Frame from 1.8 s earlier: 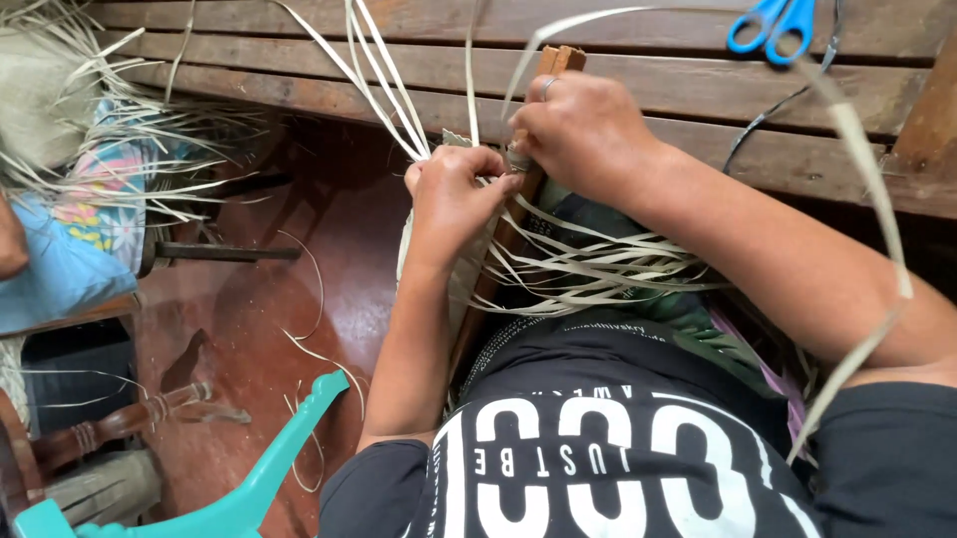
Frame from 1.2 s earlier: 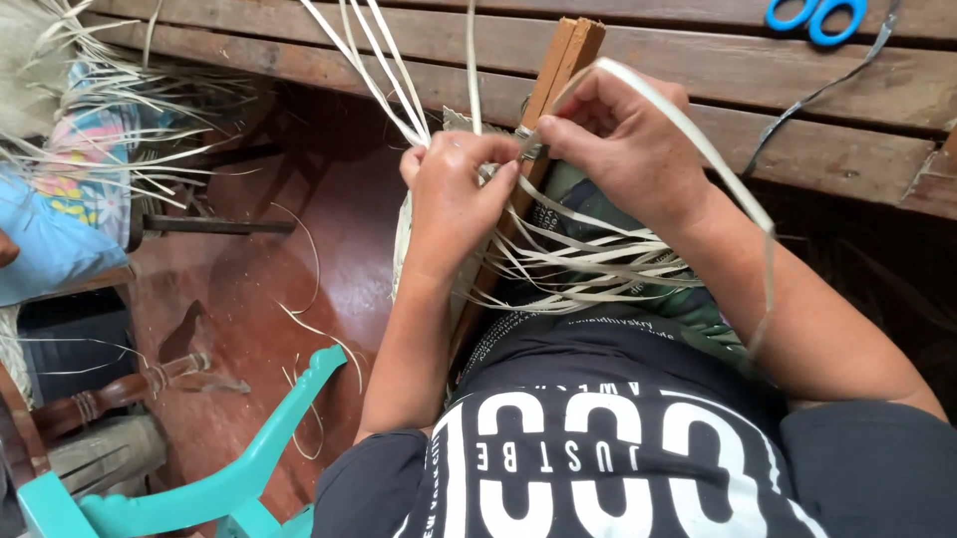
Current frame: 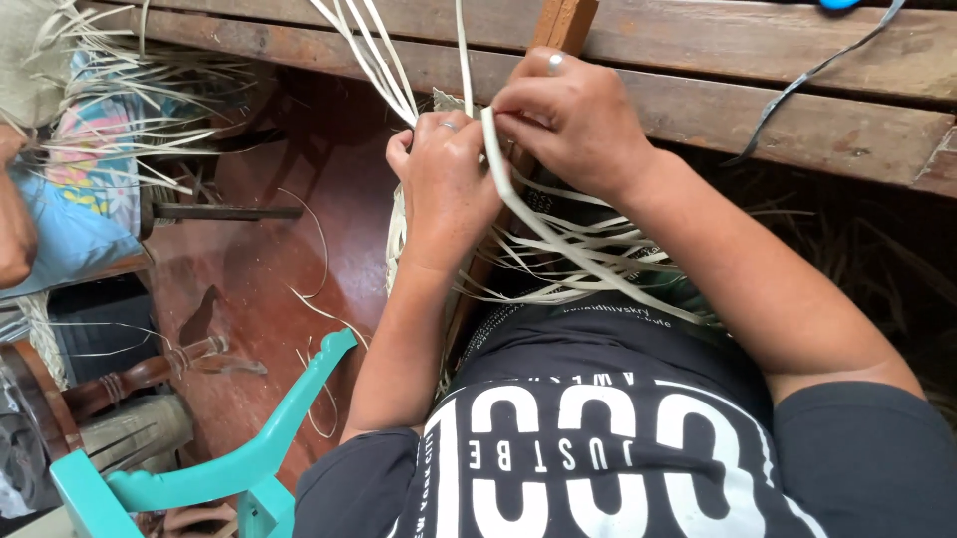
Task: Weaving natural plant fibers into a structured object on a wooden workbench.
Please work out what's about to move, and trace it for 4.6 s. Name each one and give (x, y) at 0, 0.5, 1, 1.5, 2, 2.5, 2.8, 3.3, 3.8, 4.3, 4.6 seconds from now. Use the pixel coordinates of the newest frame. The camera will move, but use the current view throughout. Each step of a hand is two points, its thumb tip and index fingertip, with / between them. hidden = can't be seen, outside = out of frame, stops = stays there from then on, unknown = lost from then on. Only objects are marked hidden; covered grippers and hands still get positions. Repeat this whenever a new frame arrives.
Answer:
woven palm-leaf piece with loose strips: (486, 247) (481, 236) (465, 258) (447, 253) (439, 241) (443, 250) (450, 260) (457, 267) (460, 265) (428, 303) (429, 300)
long wooden stick: (501, 224) (497, 215) (510, 169) (499, 206) stops
left hand: (503, 152)/(495, 162) (486, 146)/(489, 143) (492, 153)/(469, 163) (473, 149)/(479, 141) (473, 144)/(486, 150) (464, 137)/(481, 155) (478, 127)/(482, 147) (469, 127)/(464, 151) (436, 139)/(456, 164) (460, 160)/(467, 165) (449, 154)/(457, 157)
right hand: (495, 117)/(499, 117) (510, 177)/(498, 172) (528, 218)/(492, 204) (535, 179)/(512, 159) (530, 179)/(500, 143) (522, 138)/(511, 125) (507, 142)/(489, 143) (505, 141)/(494, 147) (503, 142)/(494, 149) (503, 143)/(491, 150) (495, 142)/(498, 153)

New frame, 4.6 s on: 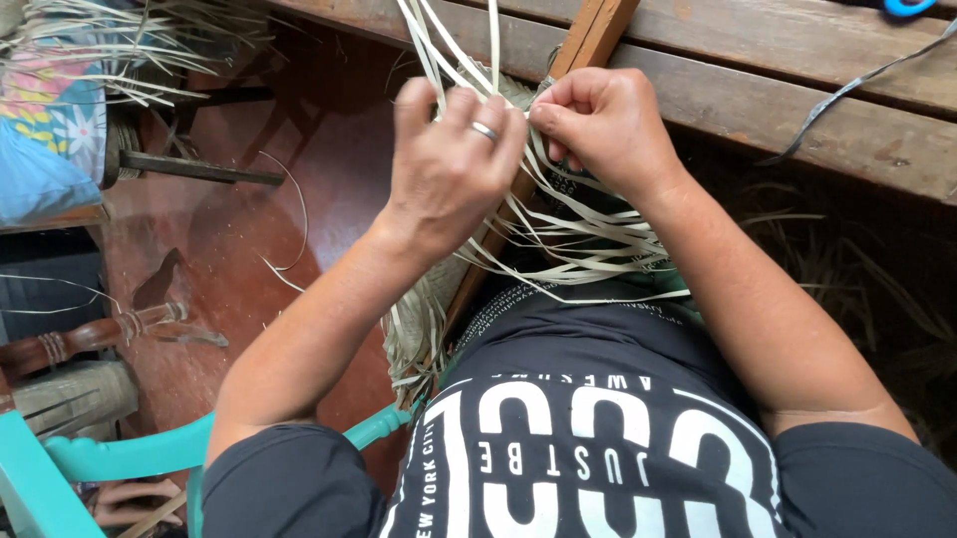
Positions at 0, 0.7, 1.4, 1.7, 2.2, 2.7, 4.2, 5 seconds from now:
woven palm-leaf piece with loose strips: (449, 269) (463, 246) (466, 236) (467, 234) (459, 245) (458, 208) (467, 224) (460, 254)
left hand: (497, 112)/(502, 117) (499, 96)/(496, 122) (523, 99)/(508, 111) (502, 75)/(503, 113) (520, 111)/(509, 127) (267, 244)/(274, 195) (519, 113)/(507, 130) (511, 112)/(486, 133)
right hand: (533, 110)/(535, 123) (539, 115)/(529, 121) (536, 116)/(526, 117) (543, 116)/(533, 125) (541, 114)/(531, 125) (542, 113)/(536, 125) (565, 114)/(568, 112) (538, 75)/(536, 76)

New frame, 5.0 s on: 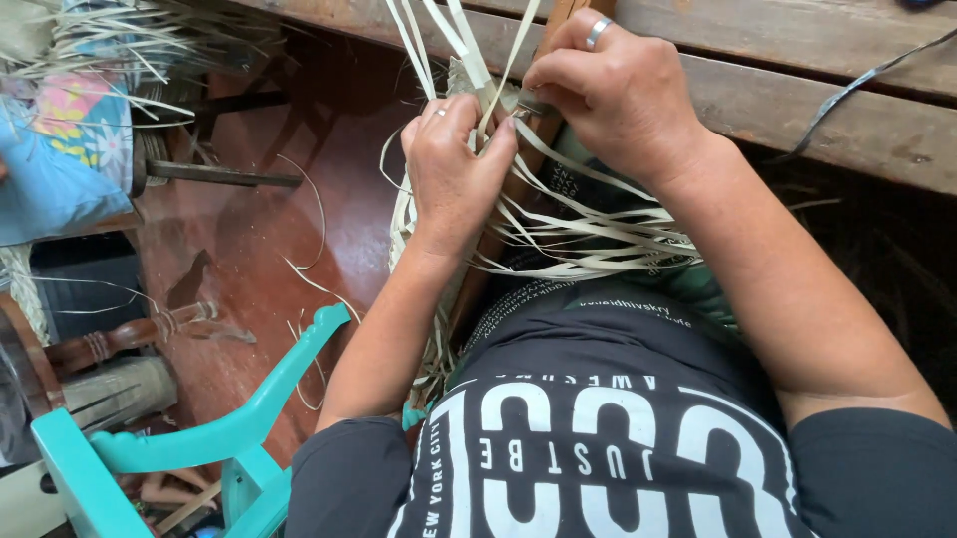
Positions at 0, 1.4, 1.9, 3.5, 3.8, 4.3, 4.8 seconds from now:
woven palm-leaf piece with loose strips: (461, 266) (408, 228) (406, 224) (432, 218) (446, 242) (440, 251) (445, 242)
left hand: (508, 123)/(482, 145) (499, 130)/(485, 144) (494, 110)/(467, 148) unknown
right hand: (535, 84)/(532, 85) (513, 90)/(504, 110) (518, 80)/(498, 55) (501, 122)/(499, 107) (498, 117)/(504, 108) (496, 119)/(502, 116) (509, 124)/(499, 123)

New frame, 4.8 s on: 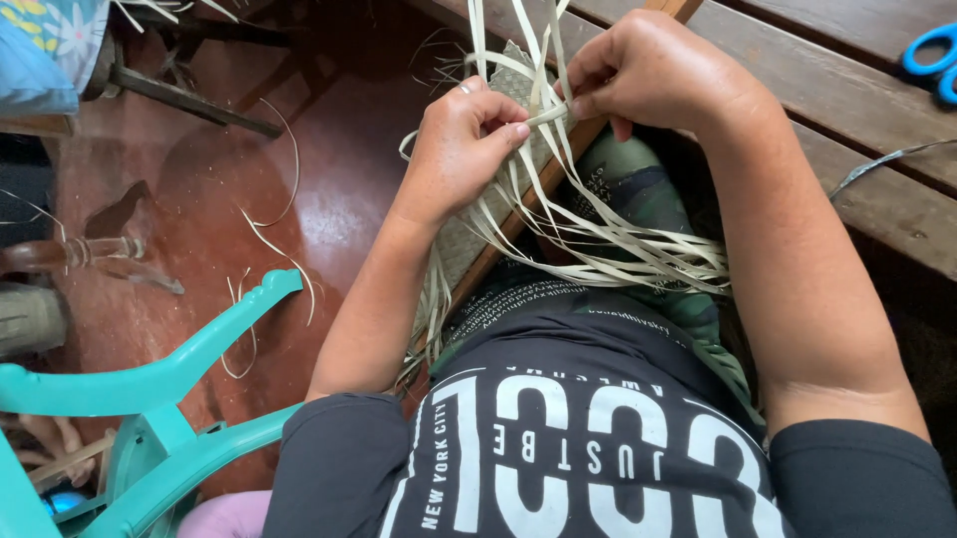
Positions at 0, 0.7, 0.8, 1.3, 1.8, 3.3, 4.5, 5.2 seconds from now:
woven palm-leaf piece with loose strips: (486, 217) (467, 223) (466, 223) (463, 227) (472, 235) (475, 216) (445, 196) (459, 227)
long wooden stick: (553, 175) (553, 175) (553, 175) (553, 175) (545, 189) (534, 185) (517, 184) (517, 184)
left hand: (526, 130)/(530, 126) (527, 129)/(537, 119) (527, 129)/(537, 117) (519, 122)/(523, 119) (457, 116)/(466, 118) (505, 119)/(510, 105) unknown
right hand: (581, 115)/(571, 111) (572, 113)/(578, 111) (572, 114)/(580, 112) (536, 107)/(544, 101) (531, 123)/(529, 125) (529, 121)/(533, 116) (525, 103)/(524, 89) (533, 108)/(543, 102)

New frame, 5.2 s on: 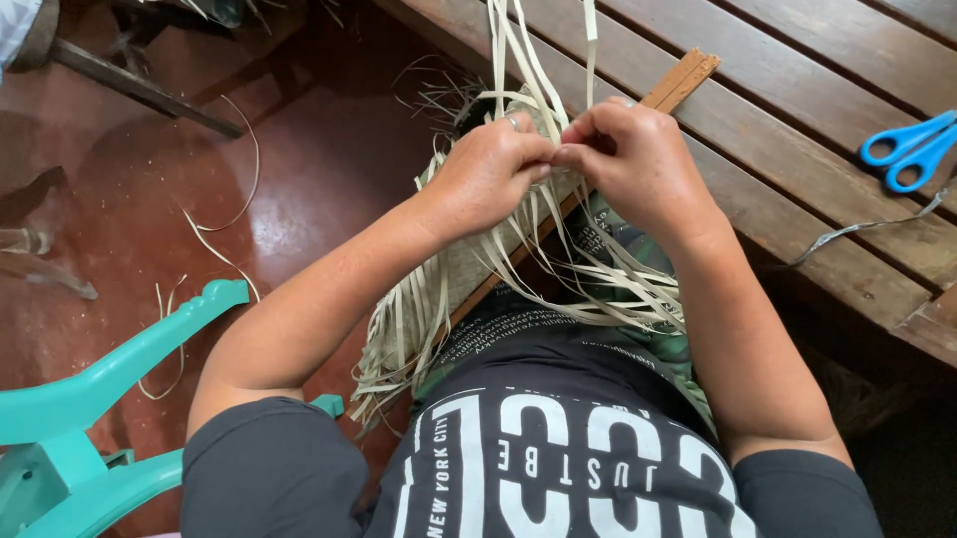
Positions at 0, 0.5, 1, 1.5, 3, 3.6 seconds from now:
woven palm-leaf piece with loose strips: (476, 257) (474, 263) (474, 255) (481, 256) (441, 223) (489, 258)
left hand: (551, 169)/(548, 173) (541, 171)/(542, 181) (563, 176)/(564, 173) (565, 182)/(569, 177) (572, 172)/(582, 161) (581, 177)/(584, 184)
right hand: (562, 153)/(572, 150) (559, 159)/(559, 154) (573, 218)/(572, 202) (573, 209)/(567, 209) (580, 154)/(582, 147) (625, 181)/(629, 175)

